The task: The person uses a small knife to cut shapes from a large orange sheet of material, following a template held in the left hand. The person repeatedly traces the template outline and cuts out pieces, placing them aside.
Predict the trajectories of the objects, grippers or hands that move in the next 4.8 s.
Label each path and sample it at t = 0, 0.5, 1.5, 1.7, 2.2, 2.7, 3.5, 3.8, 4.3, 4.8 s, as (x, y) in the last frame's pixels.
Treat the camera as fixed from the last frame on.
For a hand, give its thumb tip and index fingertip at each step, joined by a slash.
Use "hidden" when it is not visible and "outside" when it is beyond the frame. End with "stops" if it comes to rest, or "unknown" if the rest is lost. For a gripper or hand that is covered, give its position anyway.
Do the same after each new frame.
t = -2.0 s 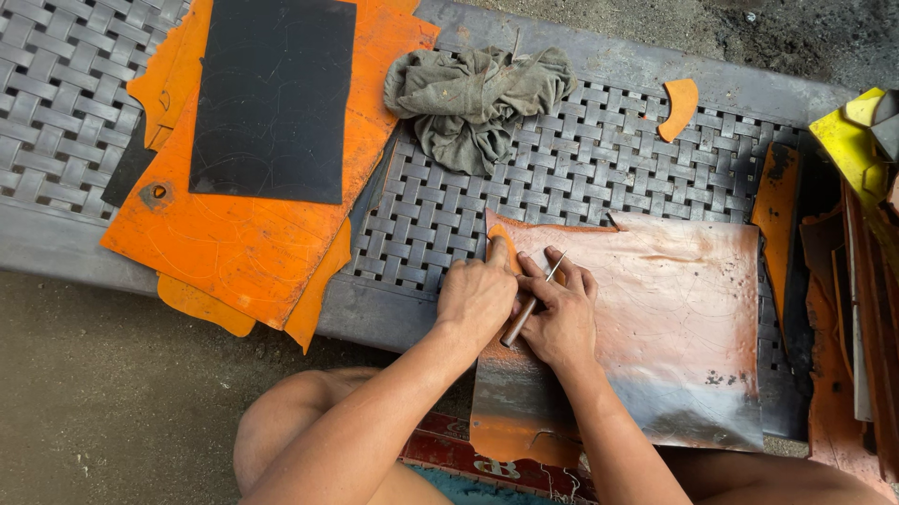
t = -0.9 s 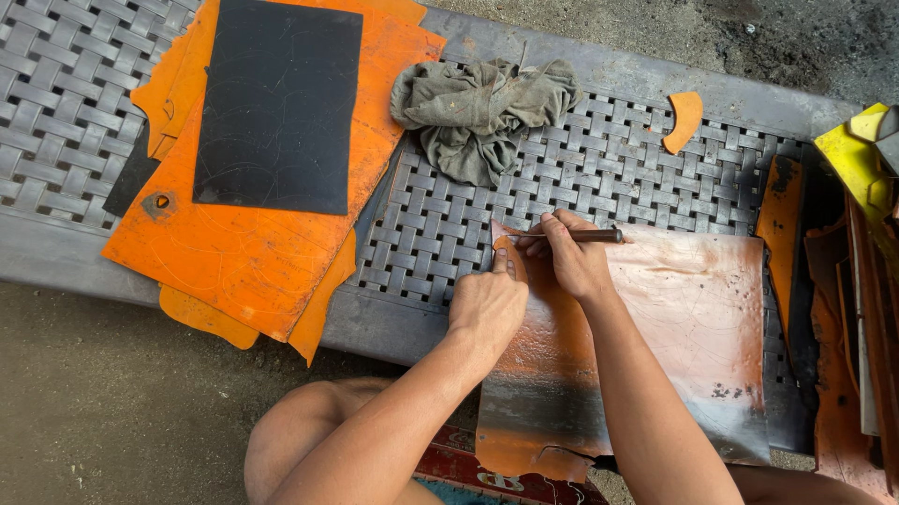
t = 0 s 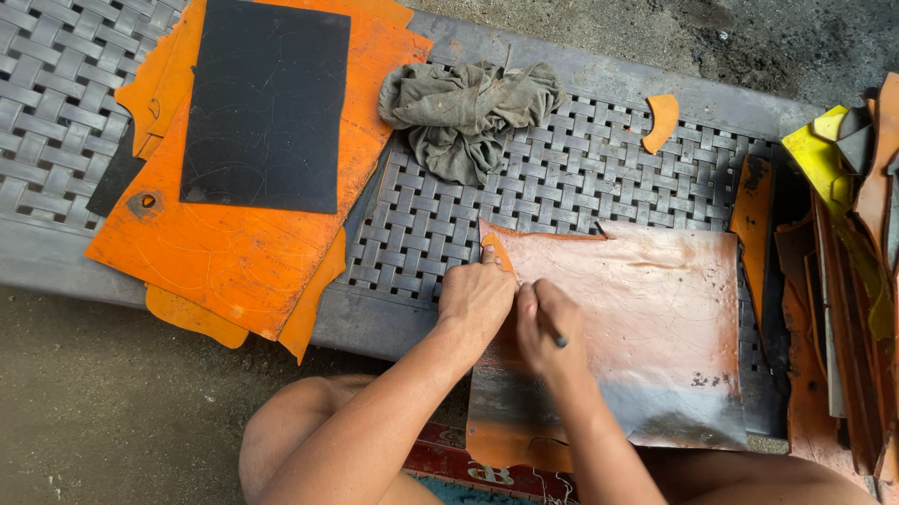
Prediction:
wooden-handled pointed knife: (546, 323) (547, 348) (539, 338) (631, 328) (500, 213) (484, 217) (485, 217) (484, 216) (449, 238) (488, 178)
small curved orange template: (497, 252) hidden hidden hidden (499, 283) (495, 279) (495, 281) (495, 281) (495, 284) (496, 267)
left hand: (490, 292)/(482, 294) (506, 259)/(506, 264) (510, 270)/(507, 270) (510, 272)/(509, 272) (519, 278)/(513, 279) (514, 285)/(508, 286) (518, 291)/(512, 282) (519, 293)/(513, 285) (526, 288)/(515, 281) (524, 296)/(511, 287)
right hand: (530, 286)/(530, 313) (523, 315)/(509, 322) (509, 312)/(512, 316) (601, 284)/(593, 300) (462, 239)/(484, 251) (456, 248)/(483, 257) (458, 250)/(486, 257) (456, 251)/(485, 258) (442, 253)/(449, 240) (464, 198)/(482, 209)

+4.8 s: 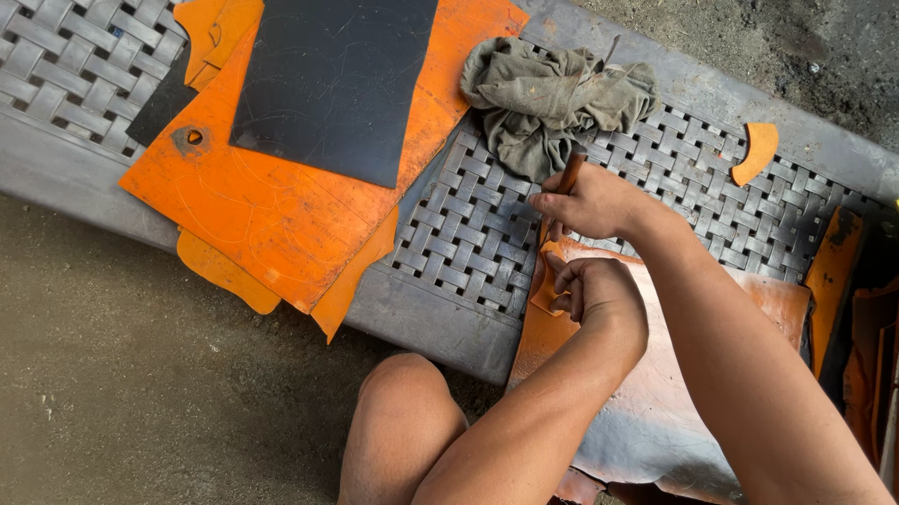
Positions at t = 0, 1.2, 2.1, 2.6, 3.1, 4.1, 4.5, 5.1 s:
wooden-handled pointed knife: (565, 185) (771, 343) (714, 374) (635, 364) stops
small curved orange template: (548, 279) (551, 260) (584, 312) (602, 297) stops
left hand: (573, 315)/(561, 303) (577, 315)/(562, 312) (558, 316)/(575, 295) (585, 332)/(587, 284) (586, 328)/(582, 278) (583, 326)/(589, 273) (580, 317)/(579, 256) (589, 310)/(586, 263)
right hand: (535, 202)/(549, 216) (733, 288)/(708, 297) (713, 338)/(691, 335) (607, 346)/(625, 336) (602, 344)/(620, 332) (598, 346)/(616, 334) (601, 346)/(617, 335) (612, 345)/(622, 329)

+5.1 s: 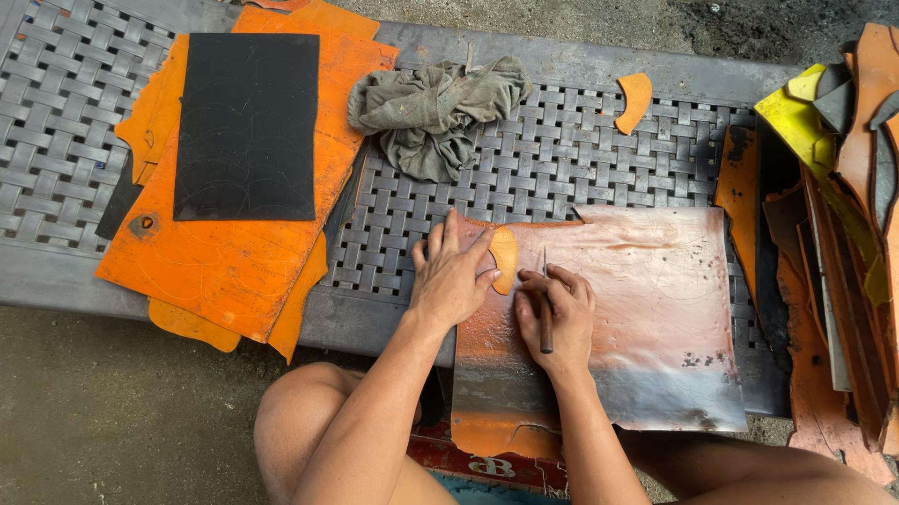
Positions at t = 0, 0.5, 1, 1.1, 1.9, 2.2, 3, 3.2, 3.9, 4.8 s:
wooden-handled pointed knife: (545, 309) (544, 306) (565, 306) (565, 304) (577, 312) (606, 348) (590, 348) (586, 348) (530, 354) (520, 356)
small curved orange template: (504, 260) (506, 259) (489, 255) (463, 255) (482, 360) (484, 352) (481, 341) (482, 340) (486, 326) (486, 328)
left hand: (499, 274)/(489, 234) (486, 261)/(494, 226) (496, 286)/(478, 228) (473, 282)/(452, 232) (465, 389)/(467, 353) (498, 385)/(452, 333) (464, 335)/(465, 323) (472, 343)/(464, 315) (490, 363)/(478, 319) (474, 350)/(476, 323)
right hand: (522, 299)/(526, 282) (516, 296)/(524, 281) (547, 290)/(547, 281) (547, 289)/(548, 281) (557, 291)/(557, 281) (584, 326)/(583, 319) (571, 329)/(569, 322) (568, 332)/(567, 323) (509, 350)/(511, 332) (498, 349)/(498, 329)

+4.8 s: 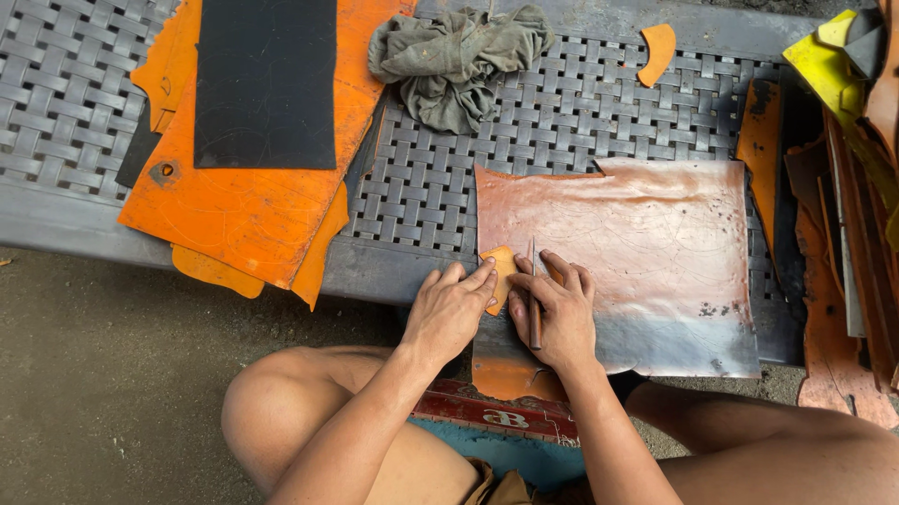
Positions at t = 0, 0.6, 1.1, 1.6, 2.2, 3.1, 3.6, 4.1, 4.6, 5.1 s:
wooden-handled pointed knife: (534, 303) (532, 303) (533, 302) (617, 302) (569, 227) (540, 356) (476, 379) (475, 375) (643, 365) (487, 223)
small curved orange template: (500, 278) (499, 278) (495, 278) (495, 277) (501, 273) (502, 274) (486, 310) (486, 302) (486, 293) (486, 285)
left hand: (487, 299)/(490, 274) (461, 284)/(488, 276) (474, 289)/(487, 279) (485, 296)/(485, 273) (477, 281)/(489, 253) (478, 284)/(479, 271) (504, 276)/(499, 279) (502, 280)/(497, 283) (501, 289)/(501, 288) (491, 285)/(489, 294)
right hand: (513, 296)/(513, 276) (512, 298)/(511, 277) (506, 296)/(509, 278) (616, 274)/(585, 262) (544, 208)/(531, 233) (518, 320)/(509, 332) (465, 358)/(471, 330) (464, 351)/(471, 324) (622, 298)/(612, 280) (460, 239)/(471, 259)

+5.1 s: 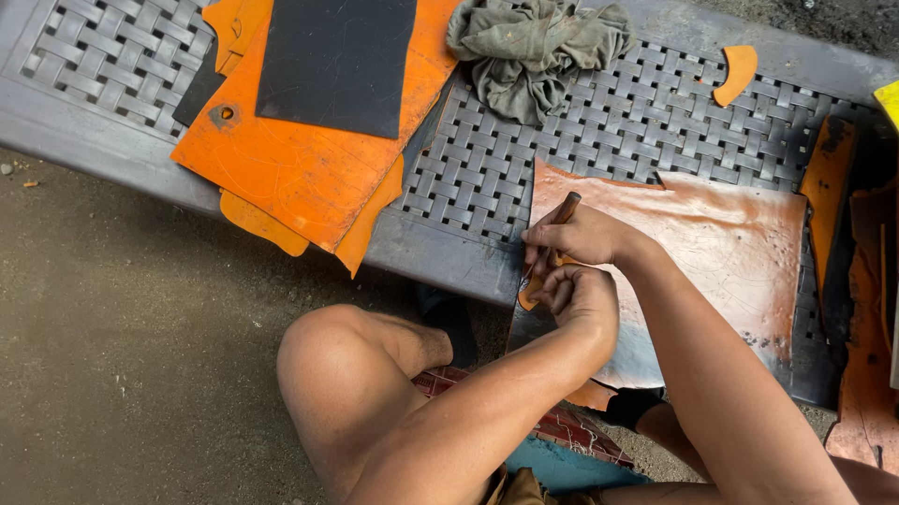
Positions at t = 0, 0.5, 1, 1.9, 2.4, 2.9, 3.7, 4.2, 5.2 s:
wooden-handled pointed knife: (556, 226) (559, 230) (557, 228) (583, 200) (587, 200) (589, 189) (698, 369) (653, 358) (613, 355)
small curved orange template: (532, 288) (532, 292) (532, 290) (538, 278) (537, 278) (538, 277) (532, 325) (576, 284) (556, 314)
left hand: (537, 288)/(535, 297) (540, 289)/(537, 295) (536, 289)/(537, 295) (540, 287)/(537, 281) (538, 287)/(536, 276) (537, 287)/(536, 277) (508, 323)/(521, 272) (540, 300)/(541, 272) (558, 348)/(546, 293)
right hand: (527, 237)/(532, 259) (529, 240)/(536, 262) (527, 243)/(535, 266) (559, 195)/(557, 219) (559, 194)/(556, 221) (569, 202)/(581, 220) (678, 341)/(663, 339) (637, 336)/(639, 321) (592, 340)/(601, 317)

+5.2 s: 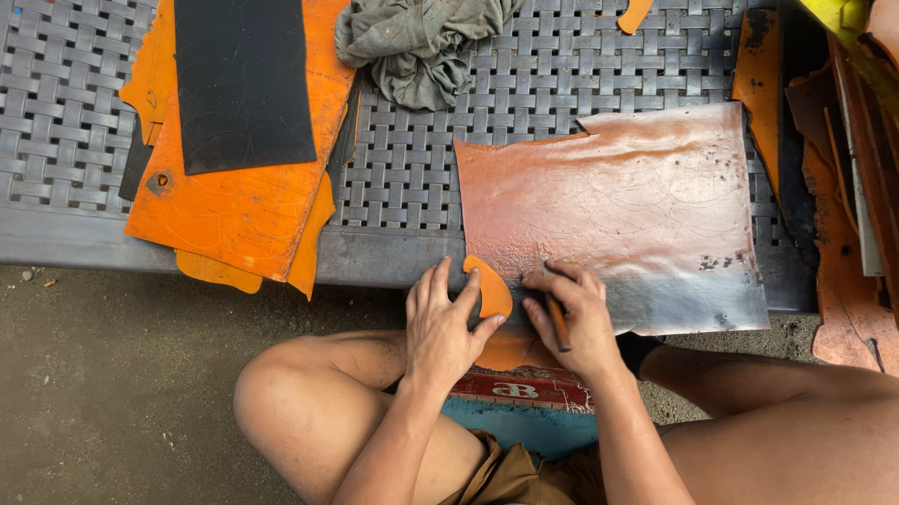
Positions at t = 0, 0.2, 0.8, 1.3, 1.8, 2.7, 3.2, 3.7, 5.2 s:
wooden-handled pointed knife: (553, 311) (577, 327) (728, 292) (799, 248) (555, 298) (547, 293) (539, 290) (544, 291) (556, 260)
small curved orange template: (490, 288) (499, 291) (497, 294) (505, 268) (520, 254) (517, 247) stops
large glossy orange and black sheet: (608, 231) (608, 231) (591, 243) (599, 203) (611, 171) stops
left hand: (501, 319)/(476, 270) (491, 326)/(496, 279) (480, 324)/(487, 282) (488, 306)/(493, 266) (501, 276)/(502, 247) (490, 261)/(504, 234) (476, 262)/(510, 241) (476, 267)/(512, 243) (488, 261)/(507, 241)
right hand: (530, 303)/(533, 278) (545, 317)/(567, 293) (693, 266)/(777, 265) (772, 225)/(800, 229) (526, 294)/(539, 279) (509, 289)/(535, 277) (508, 288)/(532, 275) (513, 289)/(532, 276) (538, 237)/(545, 218)

